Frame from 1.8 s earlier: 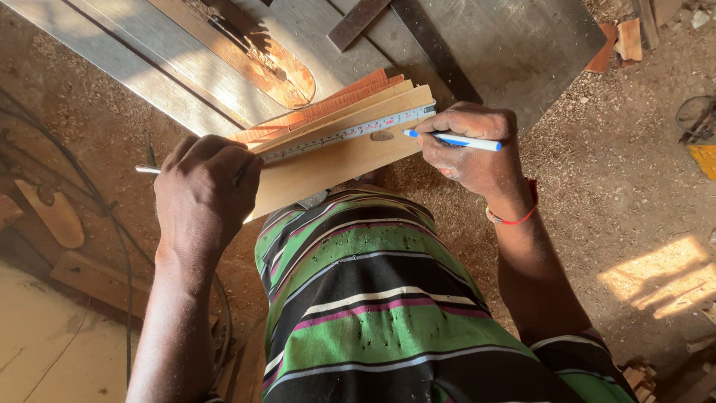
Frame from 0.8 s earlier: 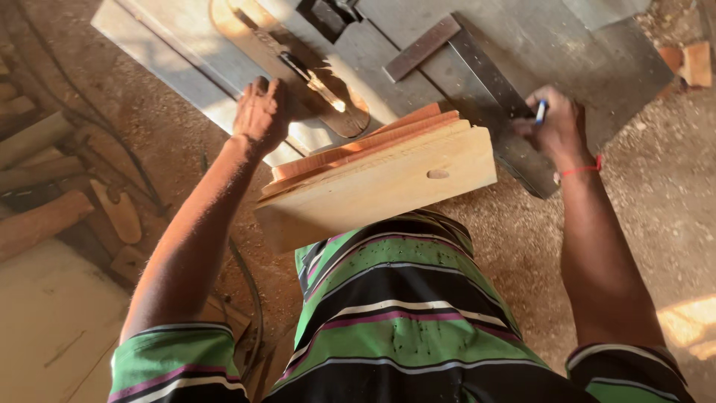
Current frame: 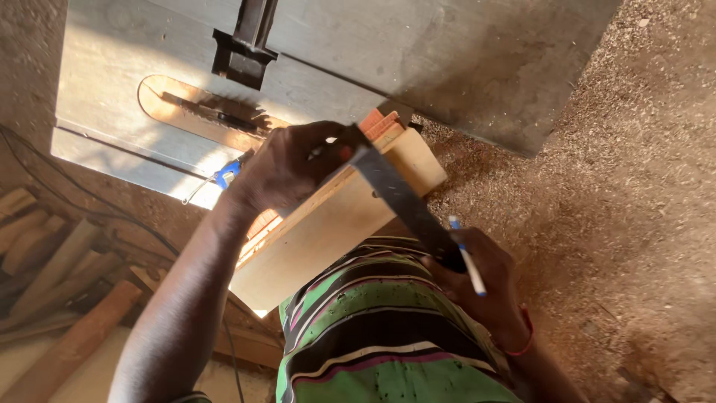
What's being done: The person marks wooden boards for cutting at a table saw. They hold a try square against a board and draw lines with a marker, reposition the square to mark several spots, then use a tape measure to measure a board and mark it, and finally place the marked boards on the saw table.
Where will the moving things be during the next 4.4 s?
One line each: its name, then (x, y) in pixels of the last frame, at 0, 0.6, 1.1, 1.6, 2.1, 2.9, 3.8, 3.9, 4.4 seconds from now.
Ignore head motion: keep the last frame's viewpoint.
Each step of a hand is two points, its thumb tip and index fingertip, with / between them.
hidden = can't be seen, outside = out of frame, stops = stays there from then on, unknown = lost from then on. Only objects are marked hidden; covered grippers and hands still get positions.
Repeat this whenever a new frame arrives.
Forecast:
blue and white marker pen: (467, 256) (459, 163) (440, 155) (455, 180) (461, 91) (516, 159) (487, 153) (477, 144) (493, 123)
dark metal try square: (392, 190) (415, 187) (419, 190) (417, 188) (395, 150) (411, 199) (411, 217) (405, 223) (404, 224)
left hand: (345, 142)/(354, 129) (379, 167)/(349, 105) (382, 164)/(362, 122) (385, 163)/(360, 113) (347, 120)/(327, 116) (387, 228)/(364, 199) (395, 221)/(380, 200) (397, 221)/(383, 201) (405, 225)/(387, 207)
right hand: (435, 259)/(448, 245) (428, 169)/(435, 150) (421, 148)/(420, 144) (428, 175)/(432, 173) (415, 103)/(411, 104) (485, 144)/(486, 142) (456, 167)/(455, 159) (444, 160)/(444, 156) (438, 141)/(448, 143)

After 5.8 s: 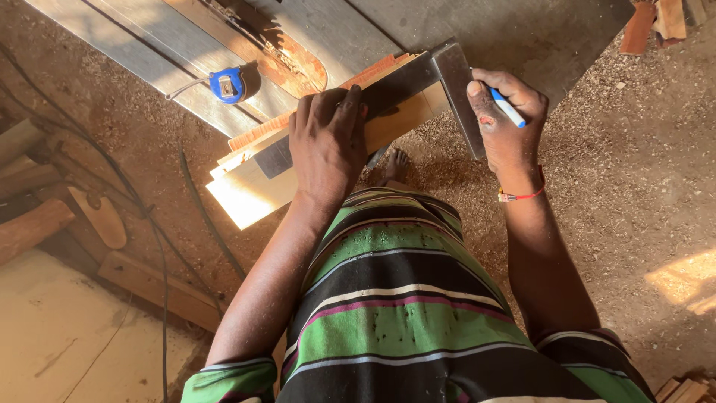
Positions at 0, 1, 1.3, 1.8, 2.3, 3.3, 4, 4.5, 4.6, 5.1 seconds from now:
blue and white marker pen: (503, 105) (479, 88) (406, 146) (521, 139) (499, 170) (457, 78) (525, 111) (639, 211) (656, 194) (490, 130)
dark metal try square: (386, 92) (386, 94) (387, 91) (413, 122) (409, 110) (410, 99) (415, 96) (468, 112) (469, 73) (409, 113)
left hand: (361, 110)/(356, 86) (363, 106)/(359, 88) (360, 108)/(356, 89) (386, 110)/(325, 57) (447, 127)/(364, 41) (439, 112)/(367, 39) (447, 112)/(368, 33) (454, 155)/(454, 121) (421, 91)/(413, 68) (404, 89)/(369, 43)
right hand: (469, 86)/(473, 75) (437, 88)/(439, 87) (401, 127)/(398, 117) (475, 142)/(469, 142) (469, 162)/(453, 161) (430, 81)/(426, 67) (484, 116)/(477, 108) (609, 216)/(616, 168) (664, 231)/(699, 177) (467, 112)/(466, 102)

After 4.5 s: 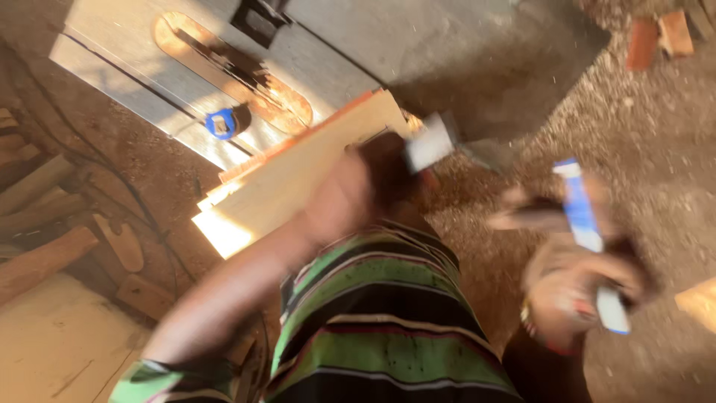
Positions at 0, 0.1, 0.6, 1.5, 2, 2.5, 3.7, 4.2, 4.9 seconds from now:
blue tape measure: (220, 123) (220, 123) (220, 123) (220, 123) (220, 123) (220, 123) hidden (412, 377) outside
blue and white marker pen: (587, 241) (593, 226) (459, 157) (447, 143) (437, 167) (454, 199) outside (378, 246) outside
dark metal try square: (431, 146) (429, 110) (387, 144) (384, 150) (389, 153) (399, 150) outside (312, 257) outside
left hand: (420, 186)/(419, 153) (384, 128)/(378, 107) (380, 123)/(347, 82) (373, 128)/(346, 78) (380, 132)/(359, 80) (397, 119)/(362, 81) (116, 253)/(119, 245) (399, 361)/(395, 347) outside
right hand: (561, 245)/(563, 198) (605, 261)/(626, 210) (435, 144)/(435, 134) (419, 131)/(416, 124) (411, 152)/(409, 147) (430, 187)/(433, 168) outside/(667, 47) (379, 218)/(355, 204) outside

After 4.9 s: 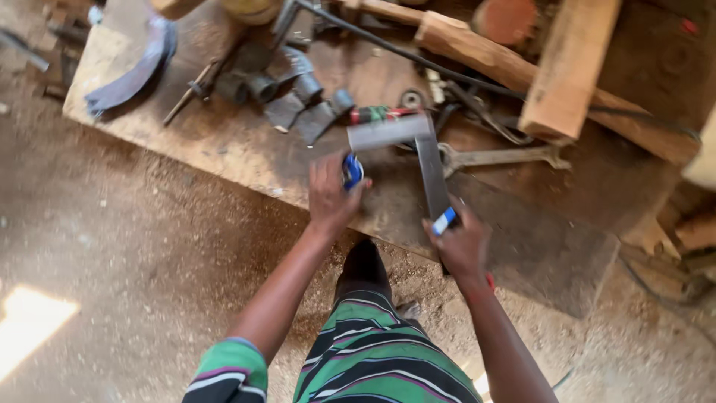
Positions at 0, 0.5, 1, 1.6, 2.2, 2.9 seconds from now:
blue tape measure: (352, 171) (322, 144) (312, 141) (312, 141) hidden hidden
blue and white marker pen: (445, 219) (368, 142) (328, 145) (326, 173) hidden hidden
dark metal try square: (428, 166) (370, 103) (363, 97) (363, 97) hidden hidden
left hand: (370, 184)/(346, 151) (332, 160)/(328, 129) (345, 188)/(338, 162) (543, 276)/(542, 251) outside outside
right hand: (424, 224)/(446, 198) (363, 152)/(384, 122) (356, 174)/(340, 119) (540, 292)/(566, 279) outside outside

